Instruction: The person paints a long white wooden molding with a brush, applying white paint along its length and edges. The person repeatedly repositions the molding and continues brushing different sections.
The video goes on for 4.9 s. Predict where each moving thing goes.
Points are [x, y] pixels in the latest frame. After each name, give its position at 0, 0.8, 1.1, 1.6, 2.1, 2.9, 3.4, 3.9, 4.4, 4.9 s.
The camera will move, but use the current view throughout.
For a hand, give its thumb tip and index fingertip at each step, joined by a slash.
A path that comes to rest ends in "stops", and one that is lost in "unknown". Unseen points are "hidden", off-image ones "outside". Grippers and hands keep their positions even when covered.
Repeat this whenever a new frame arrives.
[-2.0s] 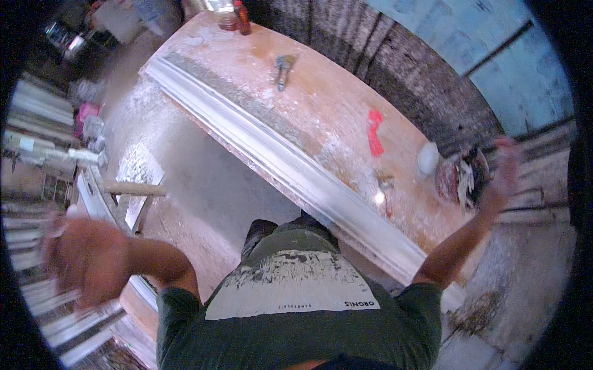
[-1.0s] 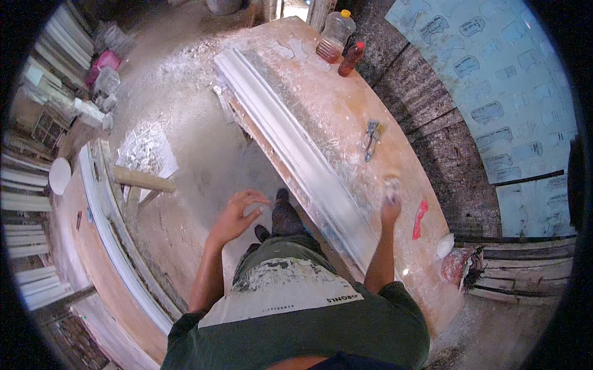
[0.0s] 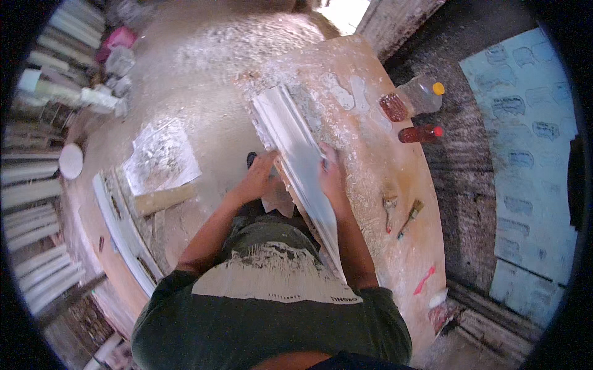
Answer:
small metal scraper: [323, 155] [276, 86] [282, 97] [270, 74] [269, 80] [272, 79] [257, 76] [253, 85] [251, 82] [249, 76]
left hand: [279, 178]/[276, 153] [272, 149]/[280, 131] [274, 150]/[281, 132] [277, 147]/[284, 122] [276, 150]/[283, 125] unknown
right hand: [324, 158]/[324, 144] [292, 106]/[294, 104] [302, 125]/[304, 122] [289, 84]/[295, 82] [288, 88]/[296, 89] [289, 84]/[295, 84] [278, 82]/[287, 85] [278, 93]/[285, 94] [273, 85]/[281, 85] [273, 79]/[277, 78]

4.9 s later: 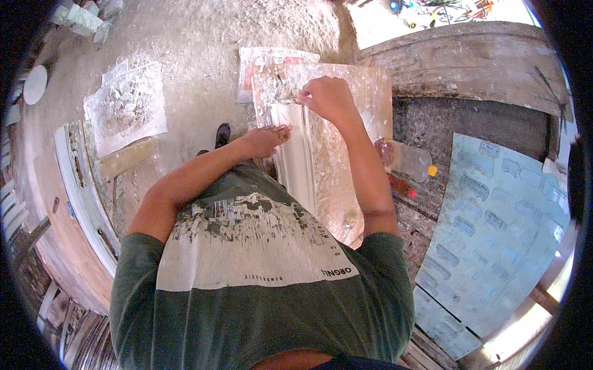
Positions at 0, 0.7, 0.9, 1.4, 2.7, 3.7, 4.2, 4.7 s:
small metal scraper: [294, 98] [277, 107] [274, 109] [275, 112] [293, 105] [288, 100] [323, 99] [345, 177]
left hand: [272, 150]/[288, 135] [274, 151]/[289, 136] [274, 152]/[288, 136] [273, 151]/[285, 136] [273, 147]/[291, 133] [274, 148]/[290, 136] [281, 143]/[290, 133] [292, 106]/[290, 104]
right hand: [306, 99]/[310, 99] [291, 110]/[298, 110] [286, 116]/[293, 118] [284, 117]/[291, 122] [303, 106]/[310, 107] [297, 105]/[301, 103] [326, 108]/[330, 109] [343, 187]/[340, 188]

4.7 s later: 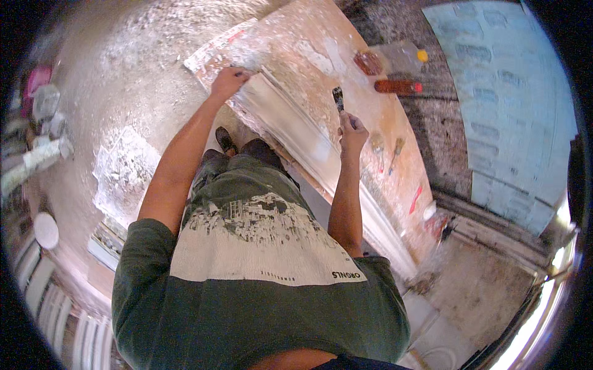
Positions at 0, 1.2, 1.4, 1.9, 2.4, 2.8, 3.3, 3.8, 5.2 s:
paintbrush with red-tipped handle: [378, 151] [356, 123] [287, 108] [210, 113] [207, 105] [210, 86] [216, 79] [274, 72] [361, 224]
small metal scraper: [340, 103] [347, 131] [299, 111] [296, 111] [304, 115] [262, 72] [241, 55] [252, 54] [270, 88]
left hand: [249, 77]/[246, 77] [256, 109]/[251, 101] [270, 94]/[274, 91] [212, 103]/[207, 101] [215, 103]/[200, 98] [217, 86]/[205, 78] [215, 72]/[223, 67] [249, 75]/[256, 60] [259, 81]/[269, 82]
right hand: [344, 113]/[343, 115] [343, 130]/[348, 125] [302, 125]/[306, 110] [305, 122]/[300, 115] [307, 125]/[306, 122] [270, 80]/[272, 74] [241, 77]/[246, 70] [255, 86]/[264, 84] [368, 239]/[361, 235]

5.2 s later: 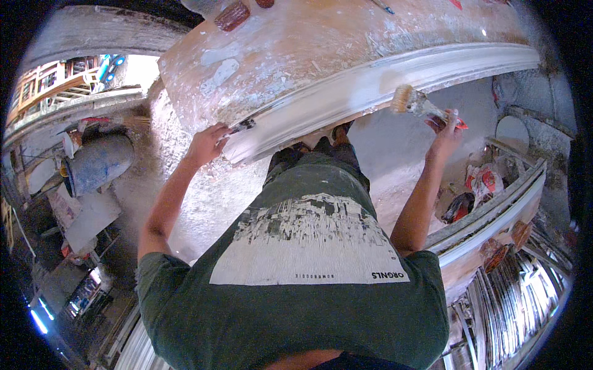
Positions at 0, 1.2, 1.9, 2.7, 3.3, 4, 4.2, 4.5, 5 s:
paintbrush with red-tipped handle: [426, 108] [441, 161] [402, 145] [432, 127] [464, 149] [465, 177] [478, 142] [393, 75] [493, 54]
small metal scraper: [239, 128] [380, 63] [268, 109] [348, 71] [358, 65] [378, 61] [432, 47] [437, 44] [359, 73]
left hand: [229, 138]/[233, 127] [365, 69]/[367, 63] [265, 121]/[259, 112] [341, 82]/[336, 74] [353, 77]/[348, 69] [370, 64]/[372, 58] [423, 48]/[422, 43] [427, 43]/[427, 39] [350, 80]/[352, 73]
right hand: [454, 111]/[446, 111] [467, 177]/[458, 172] [429, 161]/[418, 153] [445, 134]/[440, 135] [469, 157]/[469, 158] [472, 184]/[468, 182] [479, 147]/[477, 144] [402, 87]/[398, 83] [494, 55]/[492, 53]

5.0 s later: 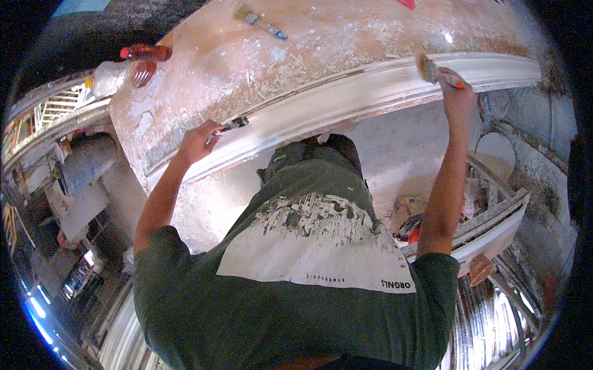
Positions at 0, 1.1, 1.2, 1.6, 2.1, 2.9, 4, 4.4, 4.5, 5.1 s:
paintbrush with red-tipped handle: [438, 74] [458, 129] [458, 129] [414, 118] [336, 88] [364, 104] [432, 83] [476, 89] [470, 92] [494, 116]
small metal scraper: [232, 125] [400, 62] [379, 67] [336, 85] [213, 132] [276, 98] [315, 81] [401, 61] [373, 71] [455, 57]
left hand: [219, 136]/[223, 127] [384, 68]/[382, 60] [366, 73]/[365, 66] [320, 97]/[321, 86] [210, 144]/[210, 137] [270, 110]/[267, 104] [312, 91]/[307, 87] [393, 68]/[386, 63] [367, 79]/[363, 71] [443, 58]/[442, 52]
right hand: [438, 76]/[438, 72] [463, 136]/[463, 132] [464, 137]/[463, 133] [423, 123]/[423, 118] [345, 92]/[346, 85] [373, 109]/[376, 102] [437, 87]/[436, 86] [478, 95]/[479, 91] [474, 98]/[473, 94] [497, 124]/[497, 121]

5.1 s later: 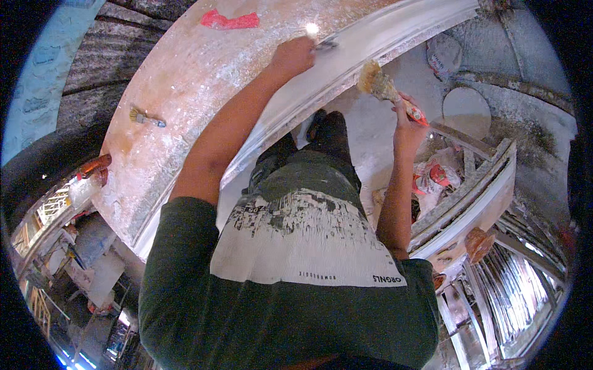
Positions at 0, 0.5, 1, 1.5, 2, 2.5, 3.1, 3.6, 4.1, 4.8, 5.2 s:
paintbrush with red-tipped handle: [390, 92] [433, 58] [428, 48] [425, 38] [263, 102] [391, 24] [419, 55] [446, 67] [469, 106] [470, 67] [470, 45]
small metal scraper: [323, 46] [331, 40] [284, 70] [380, 15] [194, 143] [216, 134] [271, 79] [355, 22] [359, 15] [400, 0] [385, 15]
left hand: [307, 57]/[307, 50] [319, 46]/[315, 41] [279, 75]/[281, 68] [371, 23]/[366, 18] [198, 160]/[195, 154] [215, 150]/[214, 143] [266, 96]/[261, 89] [349, 32]/[340, 29] [357, 25]/[349, 20] [396, 5]/[387, 1] [380, 20]/[377, 16]
right hand: [397, 100]/[399, 96] [439, 65]/[440, 63] [436, 54]/[434, 52] [434, 43]/[433, 41] [281, 107]/[269, 105] [396, 24]/[394, 17] [425, 60]/[425, 56] [452, 75]/[452, 71] [472, 111]/[472, 110] [475, 71]/[474, 70] [474, 49]/[474, 47]

